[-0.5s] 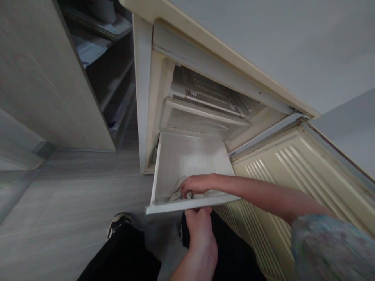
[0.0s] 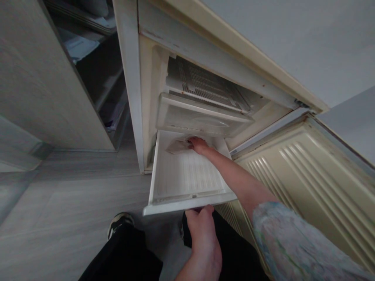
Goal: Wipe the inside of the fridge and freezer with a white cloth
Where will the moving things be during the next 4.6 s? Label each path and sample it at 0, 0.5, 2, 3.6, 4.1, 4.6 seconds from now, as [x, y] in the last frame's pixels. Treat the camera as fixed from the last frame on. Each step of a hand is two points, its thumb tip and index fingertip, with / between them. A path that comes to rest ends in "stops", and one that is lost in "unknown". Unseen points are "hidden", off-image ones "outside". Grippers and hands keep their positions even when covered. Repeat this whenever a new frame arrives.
white cloth: [180, 145] [200, 180] [200, 161] hidden [207, 148] [209, 186]
right hand: [189, 147]/[187, 142] [200, 169]/[198, 169] [211, 161]/[208, 162] unknown

